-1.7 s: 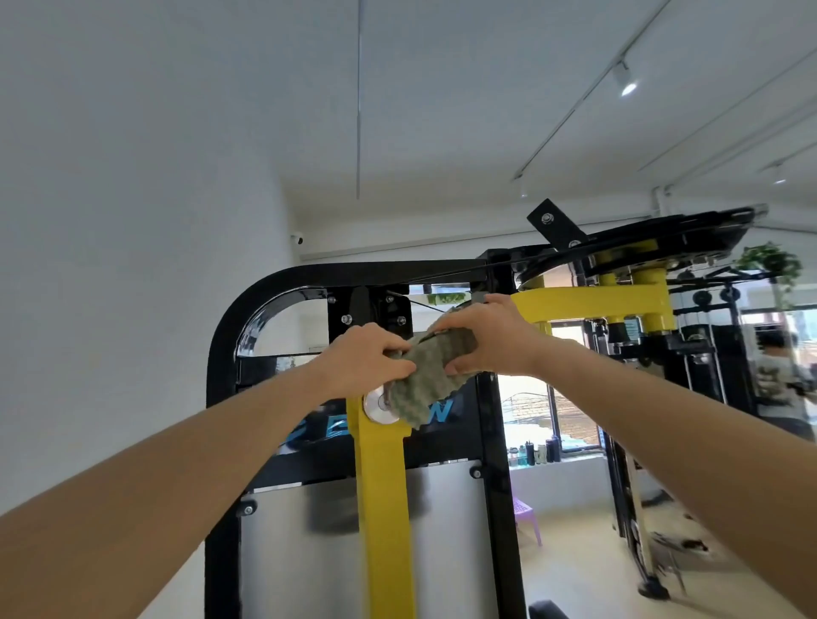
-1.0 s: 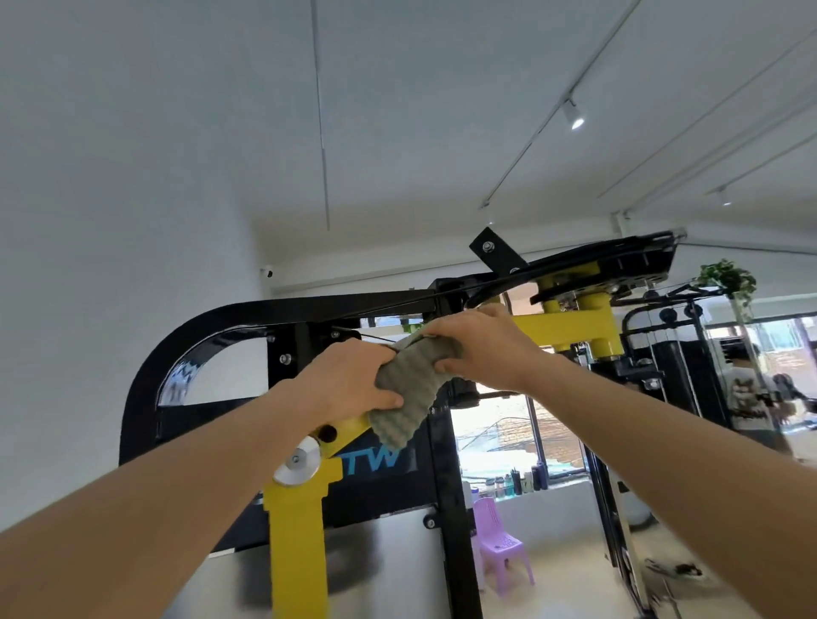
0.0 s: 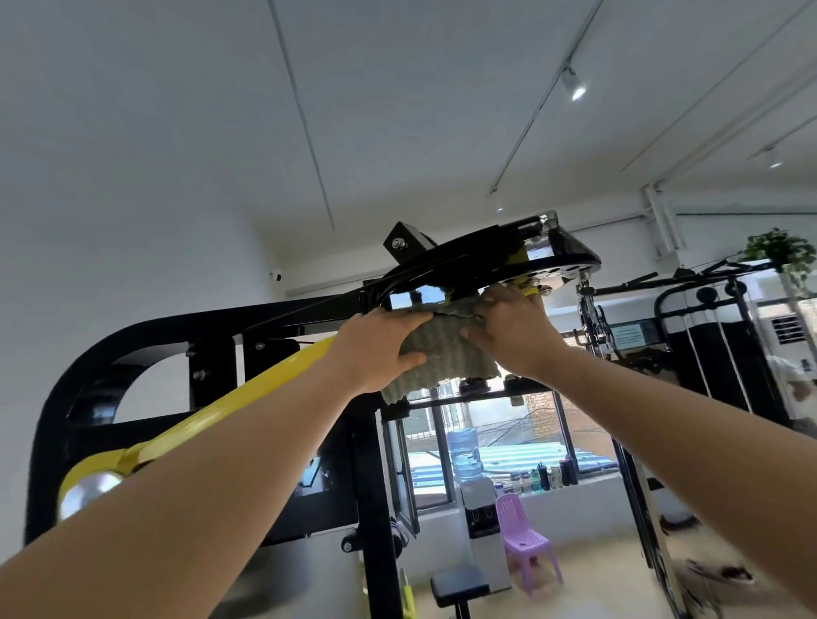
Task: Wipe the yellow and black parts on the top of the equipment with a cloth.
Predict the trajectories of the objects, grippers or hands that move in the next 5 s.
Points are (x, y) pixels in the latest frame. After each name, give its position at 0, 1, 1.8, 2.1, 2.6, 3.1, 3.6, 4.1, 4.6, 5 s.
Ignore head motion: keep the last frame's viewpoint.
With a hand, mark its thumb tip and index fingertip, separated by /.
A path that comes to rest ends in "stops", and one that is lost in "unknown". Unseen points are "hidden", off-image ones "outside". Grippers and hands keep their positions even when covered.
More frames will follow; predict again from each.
grey-green cloth: (442, 348) (208, 425) (186, 463) (208, 447) (295, 397) (386, 366) (480, 349) (512, 340) (528, 351) (536, 357)
left hand: (428, 349)/(432, 303) (189, 413)/(197, 408) (193, 444)/(207, 408) (228, 426)/(241, 383) (317, 373)/(308, 355) (395, 348)/(401, 319) (459, 333)/(464, 309) (499, 332)/(486, 305) (527, 333)/(524, 302) (514, 337)/(523, 321)
right hand: (464, 326)/(470, 310) (253, 397)/(244, 395) (206, 454)/(190, 462) (264, 412)/(243, 425) (351, 367)/(334, 373) (423, 363)/(427, 355) (510, 356)/(504, 319) (535, 341)/(526, 306) (538, 326)/(537, 333) (553, 354)/(554, 354)

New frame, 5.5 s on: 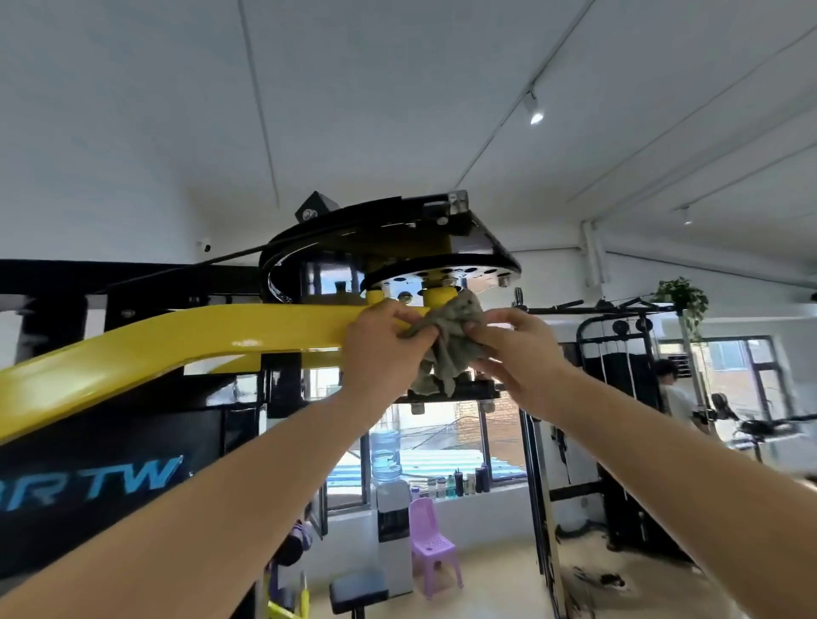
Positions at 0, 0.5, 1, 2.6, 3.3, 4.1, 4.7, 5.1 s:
grey-green cloth: (447, 342) (444, 275) (425, 256) (318, 284) (443, 299) (510, 273) (527, 258) (492, 244)
left hand: (437, 324)/(425, 324) (430, 265)/(419, 265) (398, 236)/(397, 237) (283, 265)/(302, 270) (421, 286)/(414, 289) (498, 267)/(487, 255) (499, 244)/(496, 238) (466, 244)/(473, 223)
right hand: (467, 330)/(473, 324) (469, 263)/(457, 256) (463, 246)/(459, 246) (347, 278)/(359, 271) (481, 294)/(466, 290) (531, 259)/(539, 247) (520, 258)/(509, 247) (494, 260)/(487, 239)

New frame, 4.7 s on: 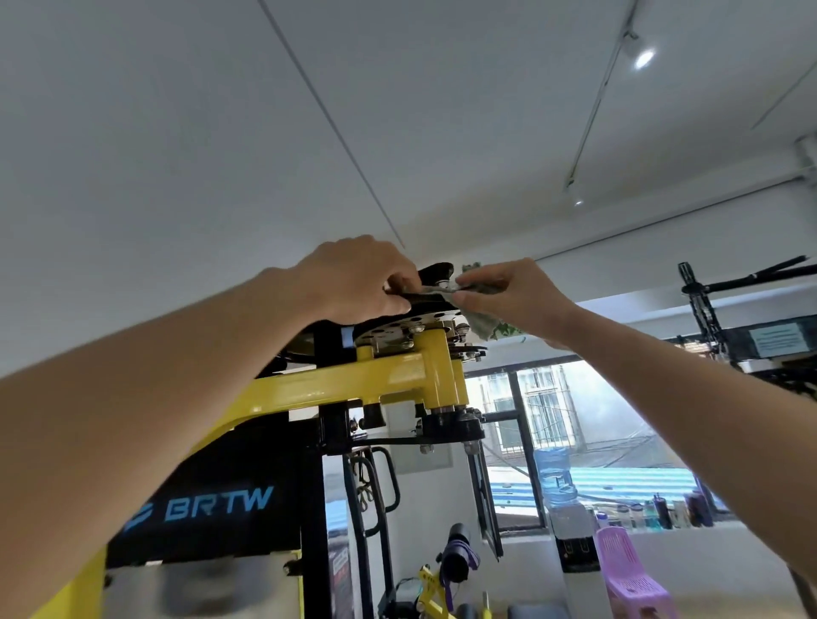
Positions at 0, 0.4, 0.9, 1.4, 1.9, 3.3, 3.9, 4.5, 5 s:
grey-green cloth: (462, 299) (423, 294) (369, 283) (243, 324) (251, 318) (247, 342) (237, 347) (282, 317) (309, 312)
left hand: (408, 300)/(417, 291) (368, 311)/(379, 288) (319, 247)/(336, 241) (272, 301)/(285, 298) (248, 311)/(276, 290) (252, 329)/(272, 311) (237, 354)/(260, 324) (281, 316)/(319, 278) (330, 307)/(350, 276)
right hand: (457, 300)/(455, 287) (428, 309)/(418, 290) (373, 272)/(363, 268) (335, 284)/(320, 282) (339, 315)/(301, 282) (360, 371)/(364, 285) (365, 362)/(366, 286) (372, 360)/(368, 288) (375, 357)/(379, 290)

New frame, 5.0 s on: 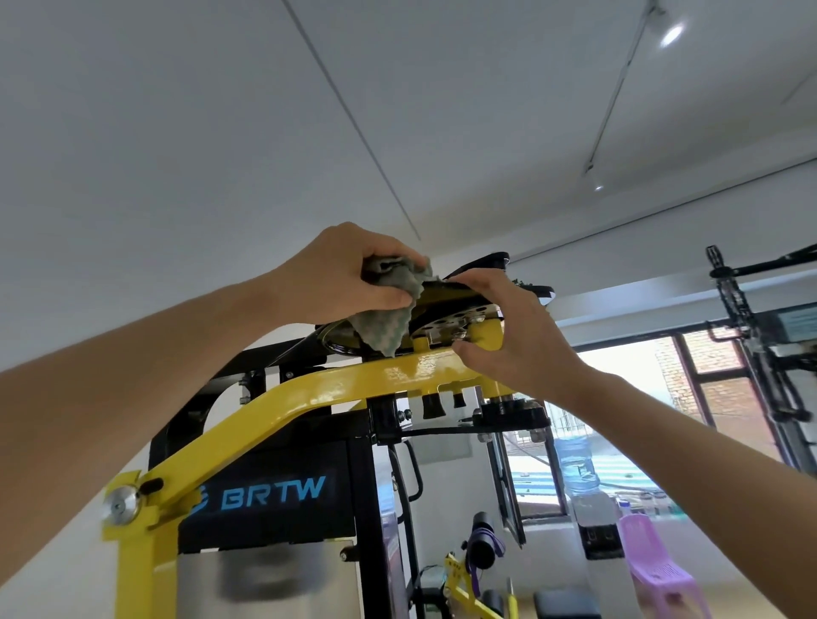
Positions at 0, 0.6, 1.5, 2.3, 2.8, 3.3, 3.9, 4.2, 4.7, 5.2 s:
grey-green cloth: (389, 303) (469, 308) (572, 315) (528, 394) (551, 413) (543, 403) (529, 436) (531, 441) (550, 325) (522, 324)
left hand: (412, 297)/(428, 266) (458, 267)/(464, 285) (569, 333)/(591, 277) (513, 400)/(522, 390) (541, 420)/(550, 405) (559, 406)/(552, 410) (545, 403)/(541, 410) (560, 402)/(551, 410) (587, 303)/(567, 298) (536, 307)/(532, 310)
right hand: (453, 346)/(454, 280) (536, 335)/(525, 282) (567, 317)/(568, 308) (533, 395)/(532, 394) (556, 419)/(555, 406) (538, 394)/(525, 392) (510, 430)/(513, 433) (511, 427)/(512, 431) (530, 320)/(534, 313) (510, 340)/(510, 325)

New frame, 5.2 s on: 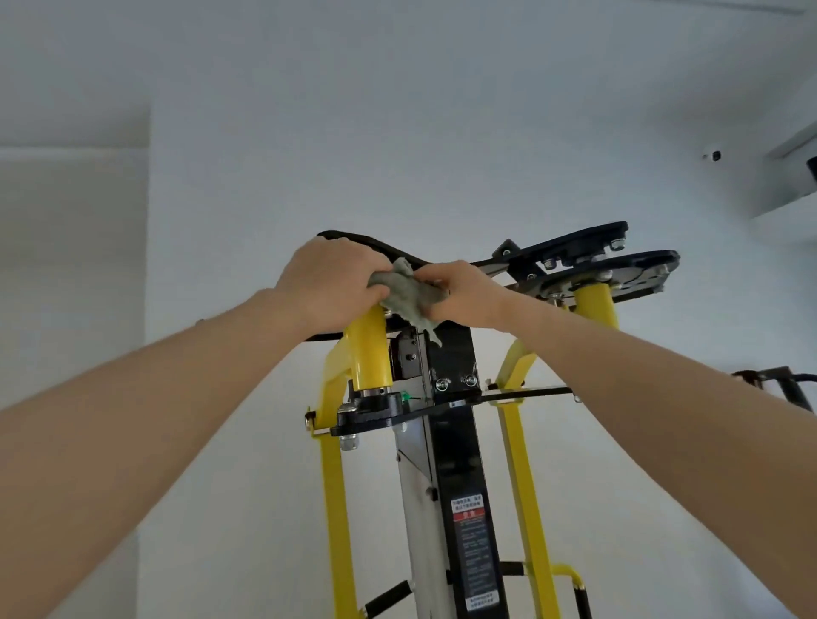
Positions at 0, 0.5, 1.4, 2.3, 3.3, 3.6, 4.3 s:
grey-green cloth: (408, 296) (449, 309) (448, 308) (531, 289) (640, 249) (597, 260) (522, 302)
left hand: (385, 279)/(373, 287) (442, 312)/(420, 295) (439, 313)/(429, 301) (500, 286)/(487, 299) (622, 247)/(612, 270) (577, 266)/(582, 263) (502, 313)/(504, 311)
right hand: (425, 313)/(407, 297) (448, 331)/(439, 301) (457, 321)/(462, 306) (556, 269)/(557, 273) (676, 245)/(665, 251) (628, 247)/(616, 249) (549, 292)/(540, 301)

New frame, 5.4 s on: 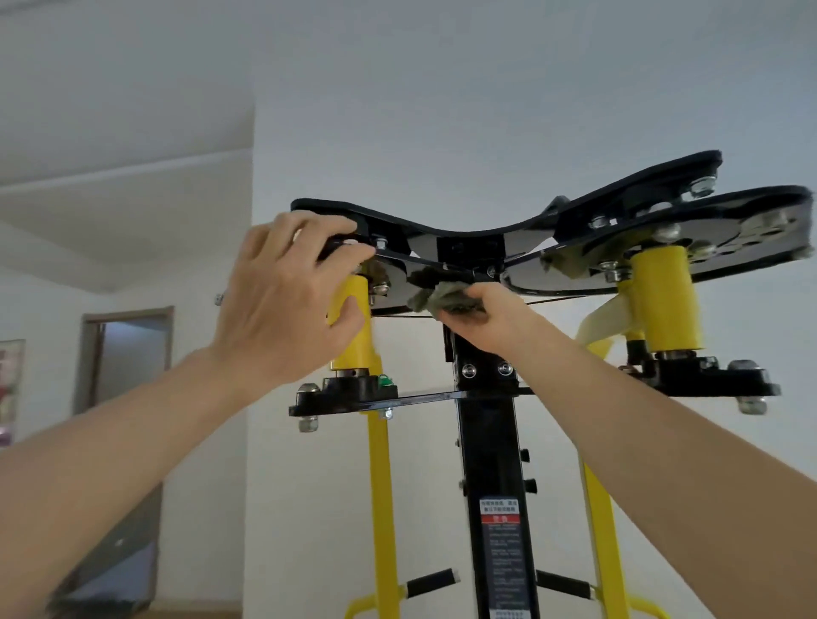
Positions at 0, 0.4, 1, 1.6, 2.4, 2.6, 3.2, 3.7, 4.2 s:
grey-green cloth: (442, 299) (426, 283) (424, 318) (433, 354) (475, 396) (452, 395) (435, 385) (391, 308) (440, 303)
right hand: (455, 297)/(445, 293) (440, 285)/(427, 275) (440, 301)/(424, 303) (435, 342)/(421, 328) (474, 383)/(451, 378) (450, 379)/(428, 375) (430, 372)/(418, 370) (402, 302)/(401, 295) (462, 300)/(457, 290)

